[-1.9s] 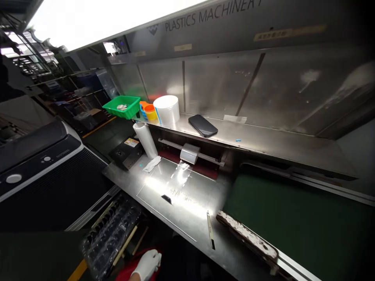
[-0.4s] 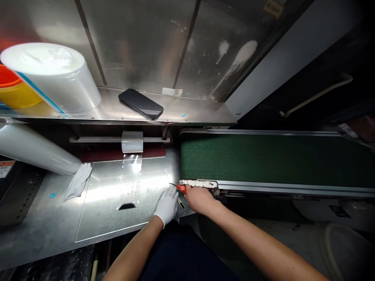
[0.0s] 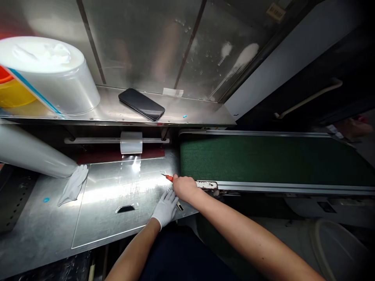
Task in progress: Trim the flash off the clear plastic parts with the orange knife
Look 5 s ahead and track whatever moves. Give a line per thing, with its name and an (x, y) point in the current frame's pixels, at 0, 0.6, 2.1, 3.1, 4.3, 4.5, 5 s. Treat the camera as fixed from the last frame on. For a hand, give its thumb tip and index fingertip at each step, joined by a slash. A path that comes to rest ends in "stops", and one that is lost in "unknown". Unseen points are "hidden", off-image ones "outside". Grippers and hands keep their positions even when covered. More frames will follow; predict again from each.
orange air blow gun: (171, 179) (182, 188) (182, 208) (187, 210) (174, 192) (175, 194) (178, 202)
slim silver utility knife: (179, 206) (179, 206) (179, 206) (179, 206) (146, 210) (147, 210) (140, 207)
small dark plastic part: (125, 209) (125, 209) (125, 209) (130, 180) stops
left hand: (177, 208)/(179, 196) (163, 206)/(167, 198) (136, 146)/(136, 138) (143, 193)/(149, 184) (140, 211)/(145, 210) (141, 212)/(145, 210) (133, 210)/(137, 210)
right hand: (179, 186)/(175, 180) (185, 195)/(188, 192) (186, 214)/(188, 211) (191, 216)/(193, 214) (180, 198)/(182, 193) (182, 199)/(182, 194) (185, 210)/(184, 203)

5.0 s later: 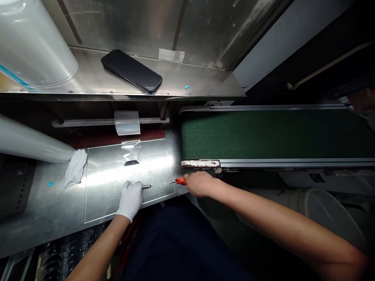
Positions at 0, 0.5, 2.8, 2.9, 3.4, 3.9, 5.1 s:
orange air blow gun: (181, 181) (171, 189) (220, 205) (210, 204) (168, 165) (205, 124) (265, 91)
slim silver utility knife: (144, 187) (134, 194) (160, 173) (161, 173) (158, 173) stops
left hand: (137, 190)/(141, 189) (129, 196)/(133, 196) (170, 184)/(165, 177) (169, 183)/(164, 176) (107, 155)/(109, 148) (181, 74)/(182, 68) (175, 80)/(177, 82)
right hand: (189, 188)/(188, 182) (180, 194)/(179, 188) (224, 211)/(217, 201) (216, 210)/(208, 198) (171, 174)/(164, 160) (214, 137)/(210, 125) (258, 106)/(259, 109)

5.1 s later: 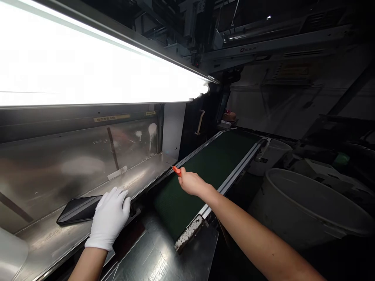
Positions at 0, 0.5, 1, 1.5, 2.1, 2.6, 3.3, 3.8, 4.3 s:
orange air blow gun: (177, 170) (179, 175) (186, 182) (168, 181) (138, 212) (96, 278) outside hidden hidden
left hand: (126, 198)/(128, 195) (125, 200)/(126, 194) (127, 200)/(128, 197) (120, 207)/(114, 196) outside outside unknown
right hand: (179, 179)/(182, 178) (182, 182)/(185, 182) (188, 189)/(190, 188) (169, 187)/(170, 186) (144, 217)/(148, 213) outside/(112, 273) outside unknown

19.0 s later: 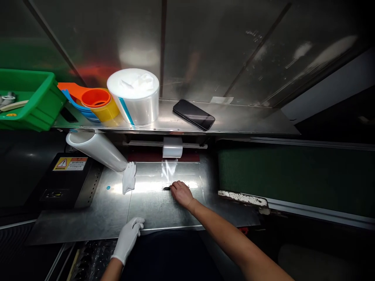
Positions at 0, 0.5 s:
small dark plastic part: (168, 188) (170, 208)
left hand: (140, 224)/(144, 224) (164, 205)/(164, 206)
right hand: (172, 189)/(172, 189) (174, 210)/(173, 209)

